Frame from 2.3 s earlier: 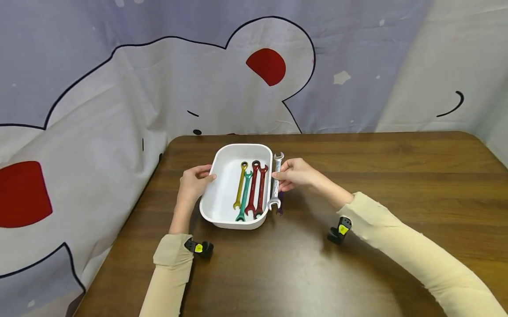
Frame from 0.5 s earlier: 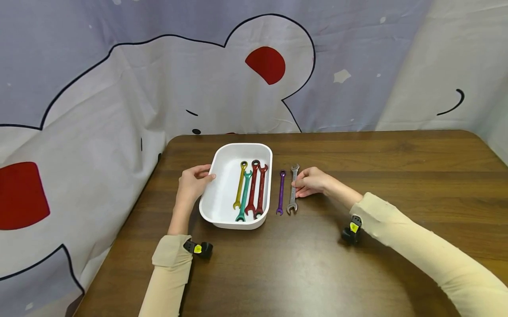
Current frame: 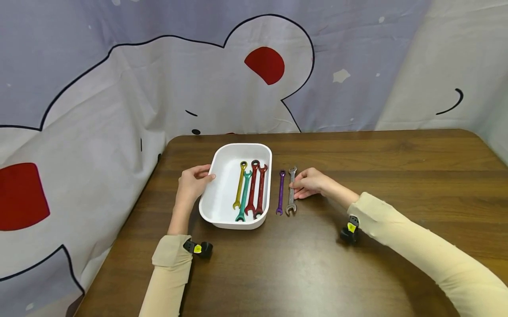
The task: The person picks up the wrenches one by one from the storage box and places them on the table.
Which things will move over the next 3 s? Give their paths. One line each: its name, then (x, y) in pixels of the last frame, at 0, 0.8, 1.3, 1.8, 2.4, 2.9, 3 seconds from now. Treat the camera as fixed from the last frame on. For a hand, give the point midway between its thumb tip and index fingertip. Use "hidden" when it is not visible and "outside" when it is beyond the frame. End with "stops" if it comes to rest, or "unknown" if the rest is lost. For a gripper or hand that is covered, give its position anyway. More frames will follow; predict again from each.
right hand: (288, 186) (288, 187) (289, 187) (287, 185) (283, 178) (272, 171) (269, 170)

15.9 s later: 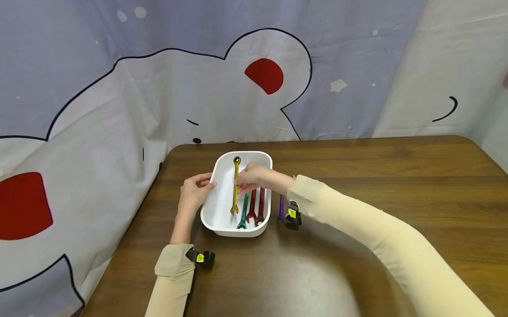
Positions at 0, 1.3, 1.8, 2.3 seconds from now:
yellow combination wrench: hidden (256, 183) (267, 182) (279, 178)

